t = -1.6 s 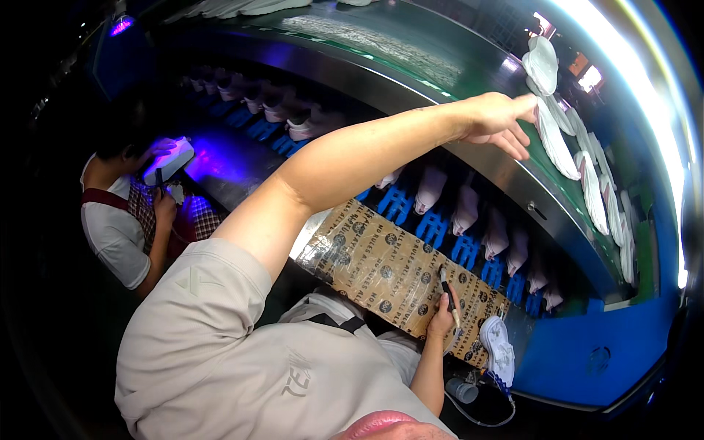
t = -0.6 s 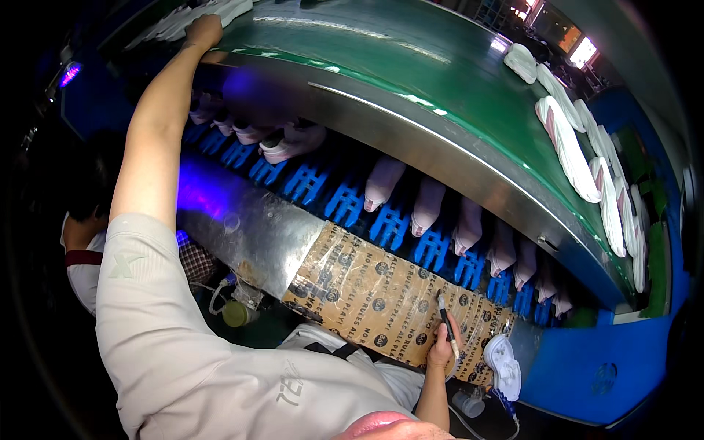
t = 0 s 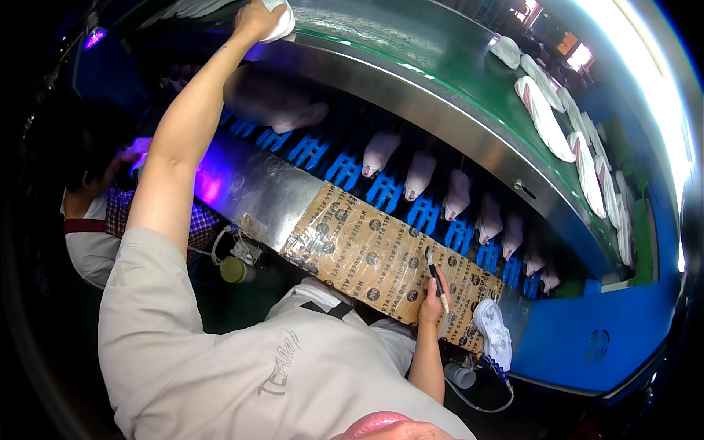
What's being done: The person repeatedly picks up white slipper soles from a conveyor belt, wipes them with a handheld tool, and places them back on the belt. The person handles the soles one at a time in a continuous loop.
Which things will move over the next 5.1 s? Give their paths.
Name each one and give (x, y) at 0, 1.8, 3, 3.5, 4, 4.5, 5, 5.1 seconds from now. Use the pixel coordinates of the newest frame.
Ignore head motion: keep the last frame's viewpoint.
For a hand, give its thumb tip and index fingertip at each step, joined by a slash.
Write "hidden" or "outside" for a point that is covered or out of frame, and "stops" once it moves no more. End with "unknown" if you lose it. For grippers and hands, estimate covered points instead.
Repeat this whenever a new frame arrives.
black glue brush with feed tube: (437, 280) (383, 291) (410, 282) (431, 281) (459, 279) (435, 280) (414, 280) (412, 283)
white sole with pink trim: (275, 19) (364, 205) (376, 233) (360, 227) (374, 198) (520, 102) stops
left hand: (274, 6)/outside (342, 161)/(389, 175) (425, 210)/(413, 221) (409, 202)/(395, 217) (411, 150)/(418, 179) (417, 31)/(412, 19) outside outside
right hand: (431, 278)/(435, 269) (365, 291)/(361, 275) (390, 283)/(387, 263) (409, 280)/(407, 261) (441, 280)/(446, 263) (424, 277)/(430, 265) (405, 278)/(412, 265) (405, 281)/(411, 268)

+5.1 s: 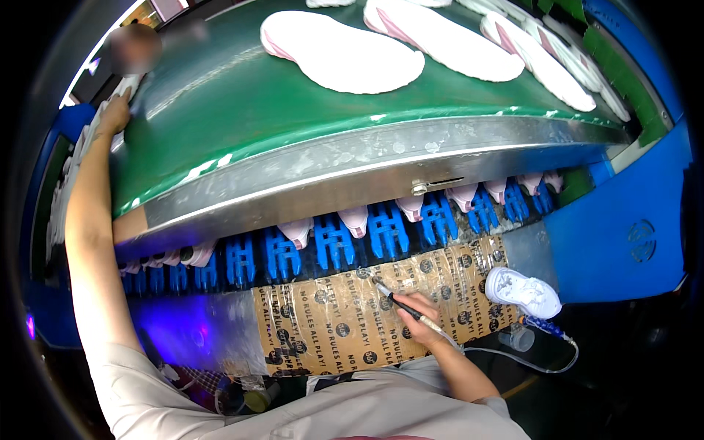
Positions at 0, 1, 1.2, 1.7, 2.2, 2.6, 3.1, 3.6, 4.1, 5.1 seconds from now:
black glue brush with feed tube: (407, 309) (402, 297) (409, 301) (385, 344) (352, 349) (342, 396) (353, 418) (364, 406) (384, 403) (425, 342)
white sole with pink trim: (128, 87) (135, 158) (144, 161) (322, 287) (333, 299) (314, 297) (285, 277) (342, 248) (352, 276) (312, 303)
left hand: (122, 109)/(129, 88) (127, 149)/(98, 145) (129, 176)/(90, 159) (271, 321)/(305, 294) (276, 320)/(321, 305) (262, 319)/(305, 312) (214, 315)/(270, 303) (303, 317)/(339, 293) (376, 344)/(357, 317) (284, 324)/(317, 319)
right hand: (399, 310)/(396, 296) (394, 302)/(392, 288) (399, 303)/(397, 292) (370, 351)/(361, 338) (337, 355)/(327, 344) (332, 400)/(317, 399) (338, 422)/(322, 421) (350, 412)/(330, 410) (369, 406)/(348, 407) (417, 350)/(409, 334)

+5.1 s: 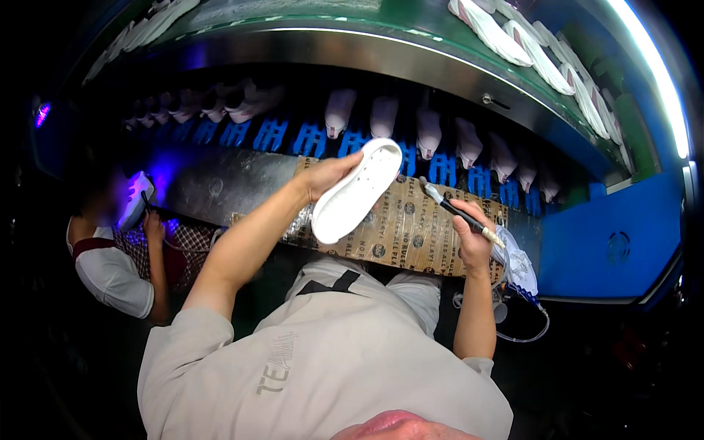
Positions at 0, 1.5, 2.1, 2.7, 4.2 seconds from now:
black glue brush with feed tube: (460, 214) (426, 241) (434, 222) (385, 205) (401, 254)
white sole with pink trim: (356, 191) (513, 48) stops
white sole with pink trim: hidden (202, 28) (227, 79) (357, 208) (410, 170)
left hand: (366, 158)/(387, 172) (198, 27)/(197, 32) (220, 82)/(223, 66) (334, 176)/(366, 173) (430, 140)/(430, 149)
right hand: (452, 219)/(452, 203) (419, 241)/(422, 230) (433, 220)/(430, 212) (371, 204)/(372, 187) (385, 263)/(377, 247)

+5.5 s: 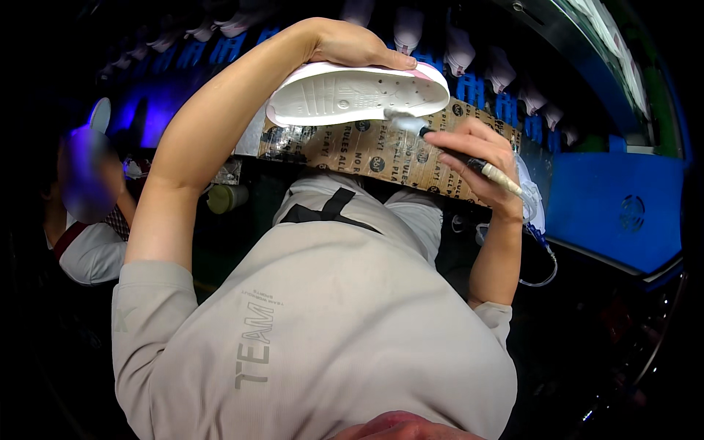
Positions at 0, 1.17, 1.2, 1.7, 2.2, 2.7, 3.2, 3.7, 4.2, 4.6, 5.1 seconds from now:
black glue brush with feed tube: (456, 153) (449, 144) (448, 141) (433, 149) (429, 148) (430, 140) (429, 136) (439, 124) (408, 109) (388, 150) (397, 161)
white sole with pink trim: (359, 93) outside stops
white sole with pink trim: hidden hidden hidden hidden hidden outside outside (343, 114) (350, 122) (341, 108) (337, 77)
left hand: (419, 71)/(390, 75) outside outside unknown
right hand: (436, 163)/(427, 141) (444, 145)/(446, 132) (442, 145)/(444, 132) (427, 150)/(430, 140) (422, 148)/(426, 132) (424, 141)/(426, 127) (421, 136)/(423, 124) (427, 122)/(425, 107) (392, 114)/(391, 93) (372, 156)/(362, 138) (378, 174)/(368, 152)

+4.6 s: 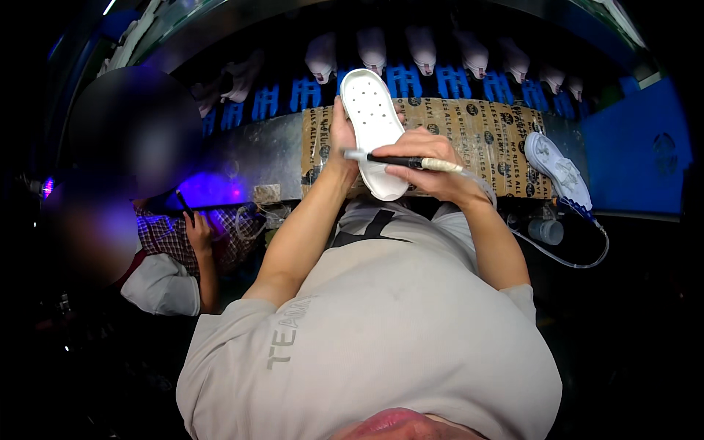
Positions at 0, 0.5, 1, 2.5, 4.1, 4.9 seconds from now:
black glue brush with feed tube: (403, 161) (410, 168) (416, 165) (462, 161) (471, 147) (467, 145)
white sole with pink trim: (374, 134) (361, 108) (394, 94) (367, 141) outside outside
white sole with pink trim: hidden hidden hidden hidden (136, 53) (153, 52)
left hand: (337, 96)/(384, 90) (319, 69)/(372, 61) (377, 39)/(414, 54) (404, 92)/(398, 112) (176, 22)/(161, 24) (140, 47)/(139, 52)
right hand: (391, 169)/(377, 156) (396, 183)/(384, 166) (402, 182)/(390, 163) (444, 176)/(433, 156) (464, 146)/(465, 134) (457, 144)/(460, 131)

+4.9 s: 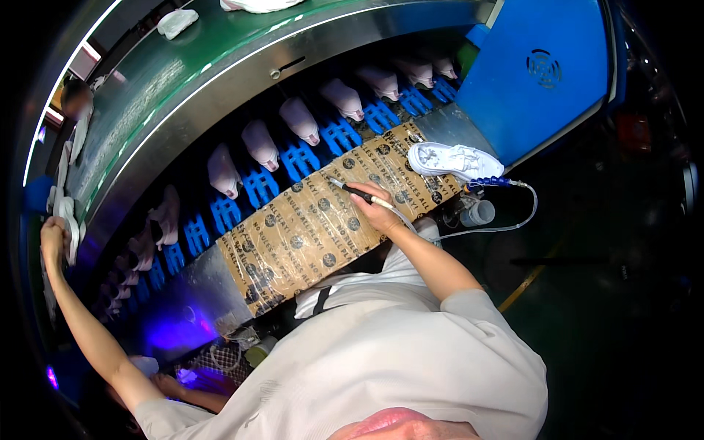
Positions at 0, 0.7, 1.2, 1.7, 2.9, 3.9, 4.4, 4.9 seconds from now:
black glue brush with feed tube: (360, 194) (354, 189) (284, 220) (292, 251) (309, 277) (334, 224) (320, 273) (273, 232)
white sole with pink trim: (68, 229) (191, 249) (280, 246) (273, 247) (268, 240) (261, 264) (262, 248) (325, 276)
left hand: (55, 226)/(57, 231) (172, 245)/(176, 224) (243, 244)/(262, 217) (235, 240)/(256, 216) (255, 201)/(275, 202) (256, 223)/(270, 227) (237, 210)/(262, 204) (297, 225)/(315, 221)
right hand: (351, 199)/(348, 186) (347, 191)/(339, 184) (277, 234)/(266, 224) (287, 260)/(272, 252) (310, 289)/(289, 286) (328, 239)/(309, 234) (313, 275)/(299, 266) (263, 233)/(250, 220)

